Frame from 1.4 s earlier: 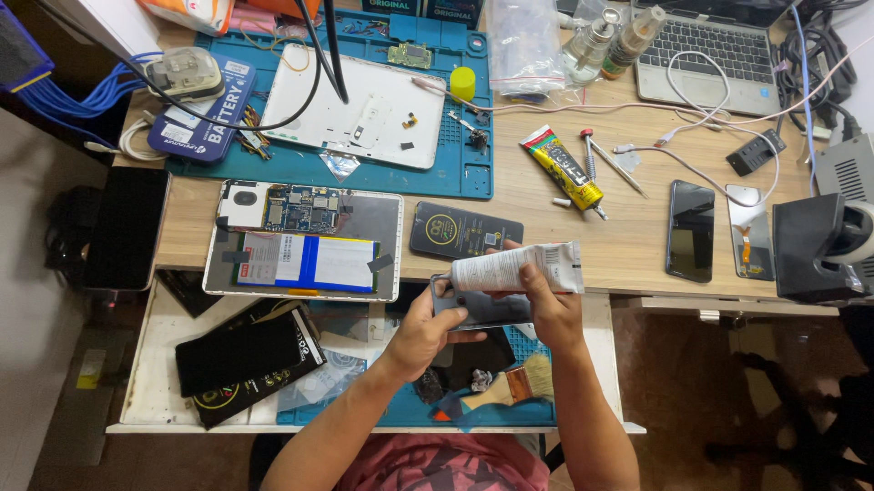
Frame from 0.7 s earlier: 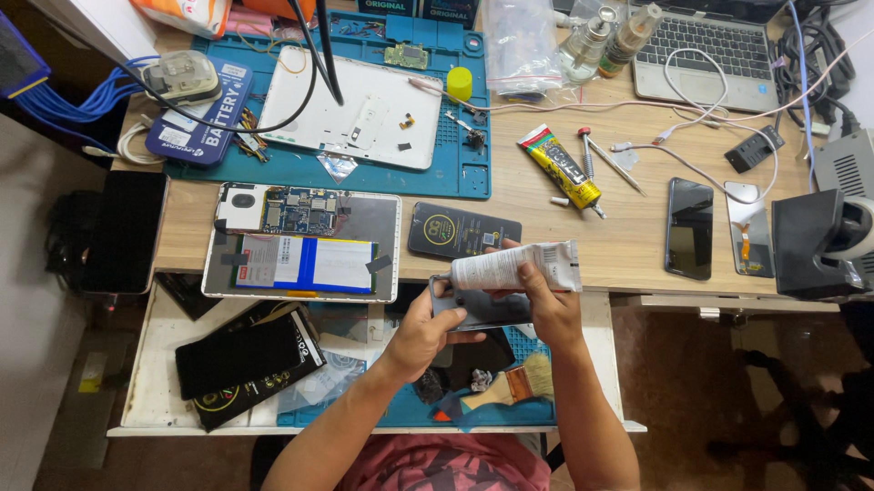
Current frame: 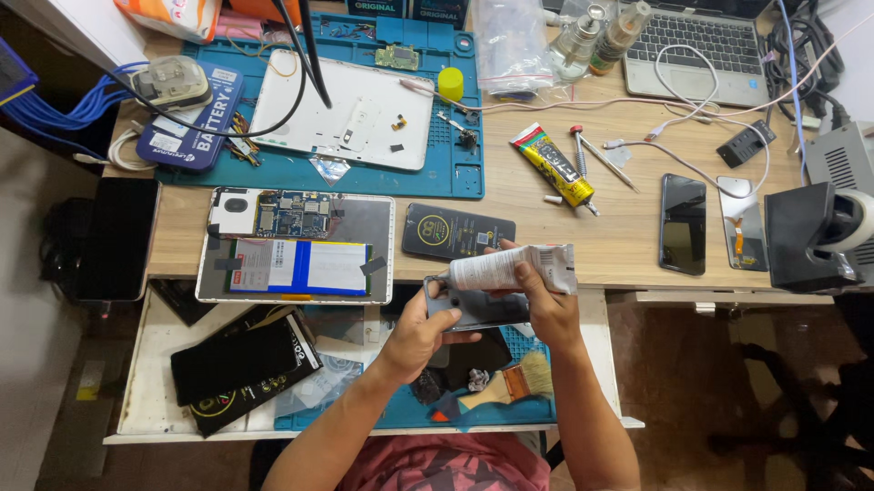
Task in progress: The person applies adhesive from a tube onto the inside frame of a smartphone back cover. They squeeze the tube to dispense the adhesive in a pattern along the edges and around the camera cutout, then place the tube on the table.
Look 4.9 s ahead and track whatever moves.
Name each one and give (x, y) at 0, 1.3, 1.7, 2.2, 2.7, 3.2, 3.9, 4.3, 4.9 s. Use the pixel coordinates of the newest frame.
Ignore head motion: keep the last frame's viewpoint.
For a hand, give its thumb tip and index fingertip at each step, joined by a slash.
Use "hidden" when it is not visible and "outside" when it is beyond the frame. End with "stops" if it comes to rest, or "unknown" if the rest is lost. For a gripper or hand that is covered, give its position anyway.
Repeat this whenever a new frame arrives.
white adhesive tube: (512, 269) (520, 271) (524, 270) (528, 271) (530, 270) (533, 271) (538, 271) (541, 272) (546, 270)
left hand: (459, 311)/(463, 281) (457, 310)/(459, 269) (456, 311)/(458, 270) stops
right hand: (518, 265)/(503, 242) (529, 264)/(515, 241) (533, 263)/(519, 241) (536, 266)/(524, 243) (538, 265)/(527, 245) (543, 264)/(532, 245) (548, 264)/(539, 245) (552, 265)/(543, 245) (555, 265)/(547, 245)

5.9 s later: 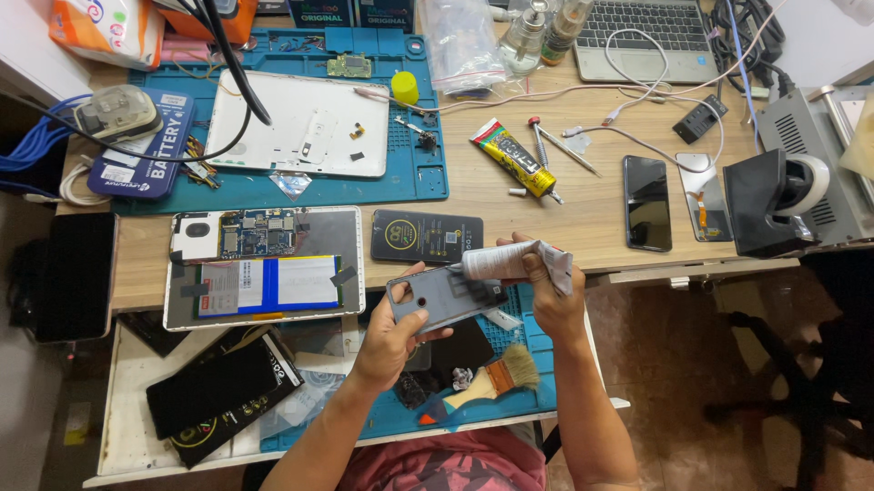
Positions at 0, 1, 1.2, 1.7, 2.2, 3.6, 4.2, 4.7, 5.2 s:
gray smartphone back cover: (445, 296) (446, 297) (447, 297) (445, 296) (443, 292) (440, 289) (439, 289) (438, 289) (444, 278)
white adhesive tube: (516, 261) (526, 260) (527, 261) (532, 259) (534, 254) (542, 248) (545, 247) (547, 248) (582, 239)
right hand: (523, 256)/(513, 236) (535, 256)/(526, 237) (537, 255)/(529, 236) (541, 253)/(533, 236) (547, 248)/(536, 231) (553, 244)/(544, 225) (557, 242)/(549, 224) (561, 244)/(553, 227) (607, 247)/(593, 212)

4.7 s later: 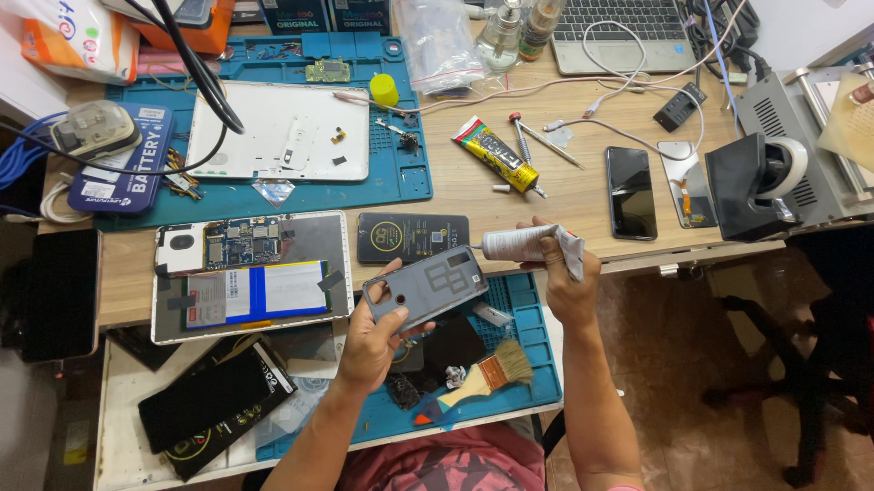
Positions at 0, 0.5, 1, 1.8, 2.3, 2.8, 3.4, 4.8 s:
gray smartphone back cover: (425, 289) (431, 278) (445, 286) (414, 324) stops
white adhesive tube: (531, 243) (564, 232) (523, 217) (492, 232) (466, 249) stops
left hand: (403, 312)/(395, 263) (406, 313)/(400, 271) (424, 320)/(424, 289) (379, 282)/(444, 290) stops
right hand: (544, 238)/(536, 221) (588, 239)/(574, 205) (543, 223)/(534, 195) (509, 226)/(487, 203) (473, 243)/(468, 222) (468, 244)/(459, 223) (462, 249)/(457, 226) (470, 247)/(466, 225)

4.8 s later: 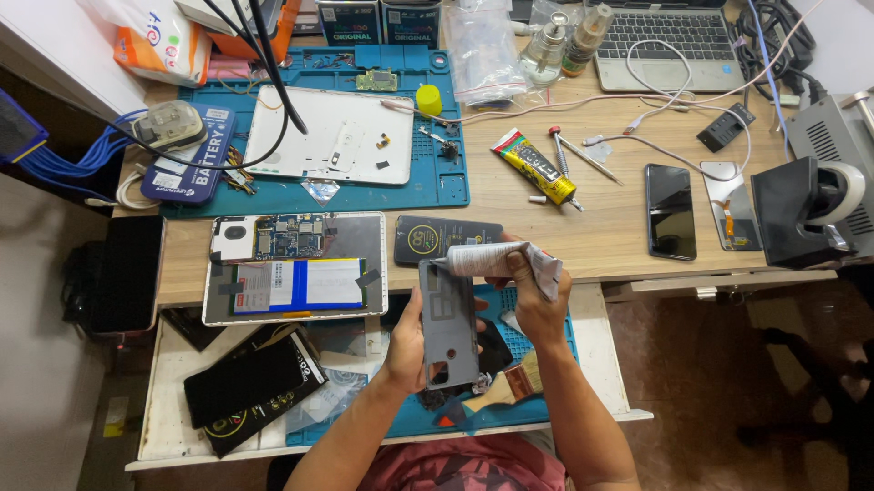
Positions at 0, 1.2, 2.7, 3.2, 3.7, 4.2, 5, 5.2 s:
white adhesive tube: (503, 261) (508, 260) (518, 258) (521, 258) stops
right hand: (509, 254)/(505, 233) (518, 254)/(510, 233) (530, 251)/(521, 231) (533, 250)/(524, 232) stops

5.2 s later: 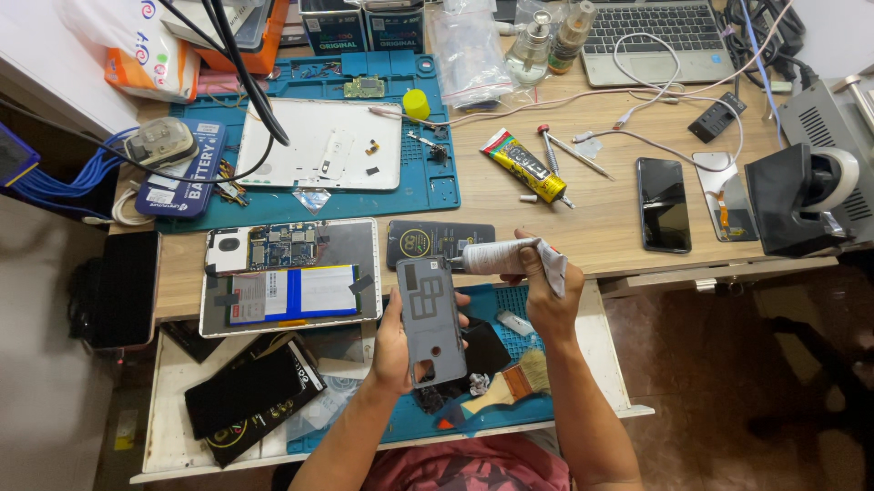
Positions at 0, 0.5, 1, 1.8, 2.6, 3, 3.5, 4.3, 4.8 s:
gray smartphone back cover: (432, 322) (429, 314) (443, 296) (456, 281) stops
white adhesive tube: (513, 258) (531, 255) (520, 261) (495, 254) (492, 250) (492, 250) (493, 249) stops
left hand: (394, 287)/(455, 291) (386, 292)/(447, 280) (449, 327)/(422, 264) (472, 302)/(445, 236) stops
right hand: (526, 251)/(517, 232) (543, 242)/(528, 226) (521, 261)/(513, 233) (493, 249)/(484, 231) (488, 245)/(482, 226) (490, 247)/(482, 231) (498, 246)/(488, 229) stops

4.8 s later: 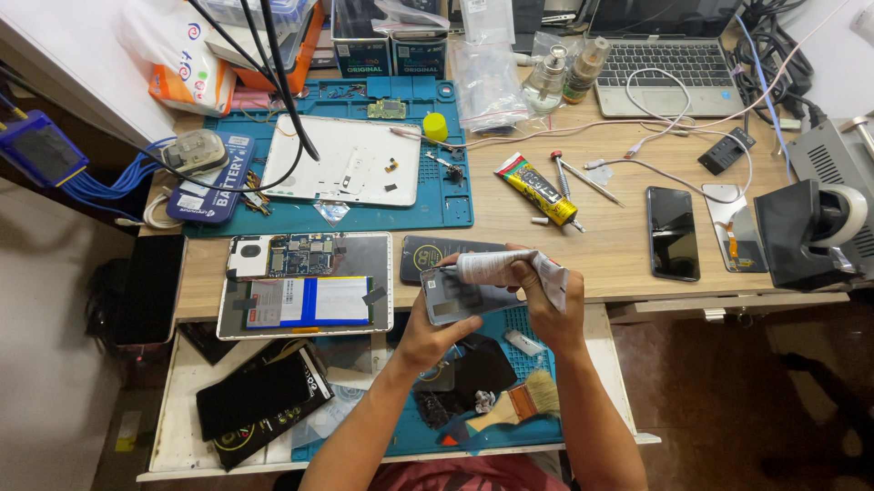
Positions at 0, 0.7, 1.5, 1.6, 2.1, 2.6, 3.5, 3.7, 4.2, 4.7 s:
white adhesive tube: (511, 269) (512, 268) (518, 266) (518, 266) (520, 266) (524, 266) (529, 264) (530, 264) stops
right hand: (514, 264)/(505, 249) (516, 261)/(507, 246) (521, 260)/(513, 245) (522, 261)/(514, 246) (523, 260)/(517, 245) (532, 259)/(524, 245) (534, 257)/(527, 244) stops

